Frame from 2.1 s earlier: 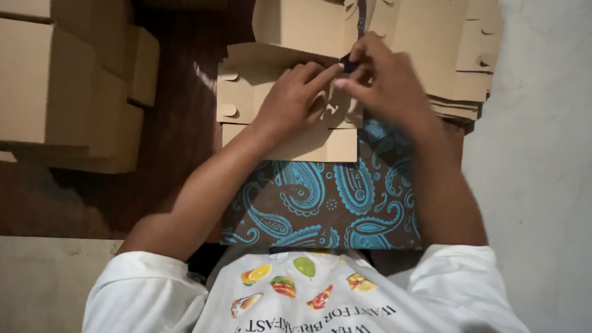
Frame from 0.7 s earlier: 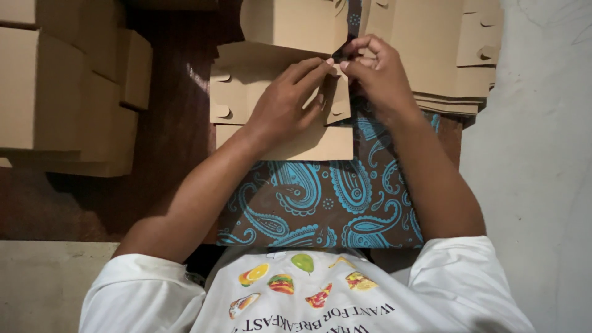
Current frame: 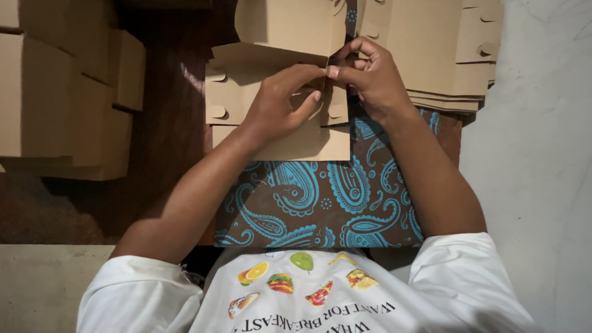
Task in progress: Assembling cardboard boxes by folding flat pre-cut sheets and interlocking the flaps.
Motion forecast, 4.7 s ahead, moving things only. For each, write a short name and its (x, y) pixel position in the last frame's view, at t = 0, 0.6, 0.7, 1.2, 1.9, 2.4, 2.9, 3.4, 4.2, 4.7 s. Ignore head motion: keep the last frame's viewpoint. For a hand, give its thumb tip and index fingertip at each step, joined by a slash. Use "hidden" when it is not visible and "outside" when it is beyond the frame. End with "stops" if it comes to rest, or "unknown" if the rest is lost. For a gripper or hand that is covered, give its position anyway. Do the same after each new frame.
brown cardboard clamshell box: (282, 68) (282, 70) (281, 70) (282, 69) (283, 70) (283, 69) (292, 62) (292, 54) (300, 46) (298, 45)
left hand: (319, 93)/(327, 73) (318, 96)/(330, 76) (317, 93)/(327, 77) (318, 97)/(329, 79) (319, 98)/(330, 81) (322, 99)/(330, 82) (247, 60)/(221, 15) (238, 49)/(228, 44) (258, 52)/(247, 63) (228, 56)/(224, 40)
right hand: (327, 71)/(340, 59) (340, 71)/(337, 61) (340, 72)/(335, 61) (336, 71)/(344, 60) (332, 70)/(338, 67) (327, 72)/(333, 66) (344, 58)/(348, 55) (253, 126)/(252, 95) (268, 106)/(254, 45) (258, 101)/(253, 46)

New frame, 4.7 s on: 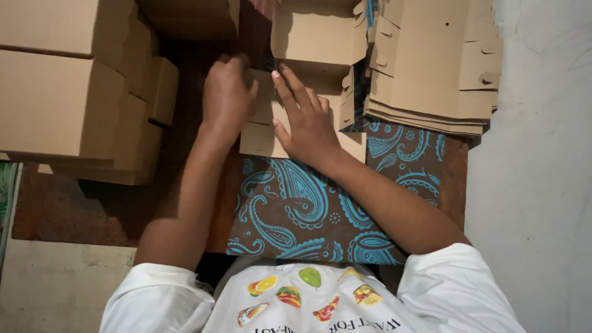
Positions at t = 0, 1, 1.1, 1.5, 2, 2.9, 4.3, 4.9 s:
left hand: (250, 82)/(248, 69) (273, 72)/(271, 63) (273, 73)/(273, 64) (268, 71)/(267, 73) (274, 72)/(272, 77) (276, 74)/(275, 77) (277, 73)/(276, 74) (275, 72)/(273, 73)
right hand: (275, 121)/(274, 74) (277, 119)/(274, 76) (277, 119)/(274, 75) (276, 115)/(273, 77) (278, 111)/(280, 72) (284, 110)/(279, 73) (279, 115)/(276, 75) (277, 114)/(276, 73)

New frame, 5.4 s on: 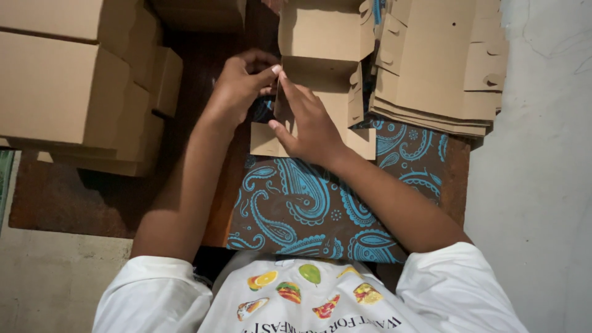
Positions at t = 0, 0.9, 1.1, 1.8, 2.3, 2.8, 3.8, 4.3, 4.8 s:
brown cardboard clamshell box: (321, 72) (320, 71) (322, 73) (321, 71) (320, 73) (311, 64) (330, 57) stops
left hand: (281, 69)/(280, 64) (369, 163)/(361, 151) (363, 171)/(359, 149) (356, 151)/(348, 149) (352, 135)/(341, 147) (352, 134)/(347, 121) (360, 112)/(362, 90) (359, 113)/(361, 93) (358, 112)/(358, 94)
right hand: (272, 123)/(281, 74) (368, 108)/(369, 80) (365, 122)/(360, 100) (370, 110)/(356, 107) (362, 117)/(351, 110) (348, 110)/(345, 94) (362, 103)/(366, 92) (363, 103)/(366, 91) (361, 103)/(380, 82)

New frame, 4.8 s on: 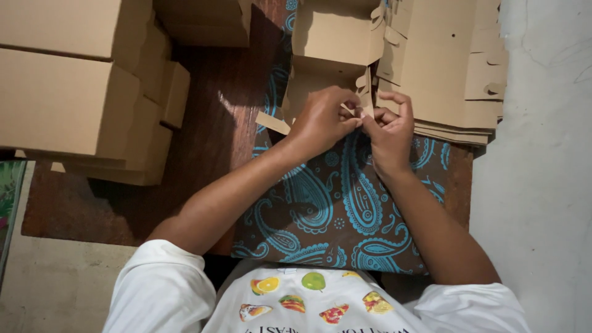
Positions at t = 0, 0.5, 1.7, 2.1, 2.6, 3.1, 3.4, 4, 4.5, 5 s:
left hand: (358, 122)/(359, 104) (357, 120)/(357, 100) (362, 115)/(358, 102) (359, 118)/(360, 95) (366, 119)/(361, 101) (285, 104)/(261, 103) (296, 119)/(282, 135) (287, 124)/(279, 126) (297, 121)/(296, 121) (298, 110)/(296, 111)
right hand: (362, 113)/(380, 92) (364, 108)/(372, 100) (359, 111)/(365, 106) (357, 112)/(362, 108) (348, 118)/(360, 108) (350, 112)/(358, 104) (302, 151)/(304, 134) (312, 148)/(307, 150) (312, 139)/(318, 99) (304, 122)/(299, 102)

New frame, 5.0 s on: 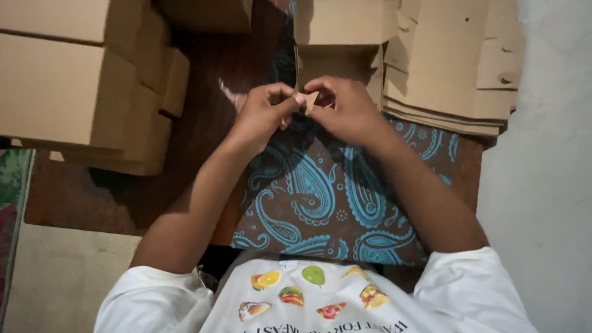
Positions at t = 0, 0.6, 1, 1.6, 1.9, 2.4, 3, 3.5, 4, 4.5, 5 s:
brown cardboard clamshell box: (340, 48) (337, 53) (338, 53) (339, 53) (327, 57) (330, 63) (324, 57) (327, 65) (327, 81) stops
left hand: (303, 99)/(301, 99) (302, 95)/(297, 96) (301, 99)/(298, 105) (304, 96)/(303, 102) (293, 102)/(279, 116) (289, 105)/(273, 121) (282, 92)/(262, 108) (304, 111)/(273, 99) (288, 104)/(277, 94) (295, 104)/(276, 95) (287, 101)/(279, 89)
right hand: (309, 111)/(304, 90) (309, 105)/(325, 85) (307, 113)/(305, 92) (304, 107)/(309, 92) (309, 104)/(311, 92) (382, 30)/(395, 24) (375, 36)/(386, 50) (368, 72)/(362, 43) (381, 91)/(360, 64) (383, 101)/(356, 76) (378, 98)/(356, 76)

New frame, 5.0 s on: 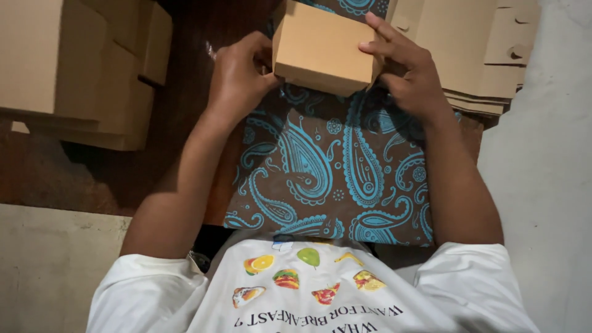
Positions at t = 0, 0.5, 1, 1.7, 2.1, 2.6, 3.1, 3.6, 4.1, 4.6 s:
brown cardboard clamshell box: (326, 47) (320, 42) (316, 22) outside outside outside outside outside stops
flat pre-cut cardboard sheet: (455, 25) (455, 25) (455, 25) (455, 25) (455, 25) (455, 25) (455, 25) (455, 25) (455, 25) (468, 31)
left hand: (284, 72)/(275, 57) (284, 59)/(276, 14) (277, 43)/(265, 23) (209, 15)/(217, 16) (218, 10)/(220, 14) (245, 26)/outside (246, 30)/outside (244, 37)/(238, 7) stops
right hand: (383, 72)/(361, 45) (340, 93)/(351, 46) (342, 64)/(351, 22) outside outside outside outside (373, 20)/outside (427, 91)/(430, 40) (444, 72)/(433, 64)

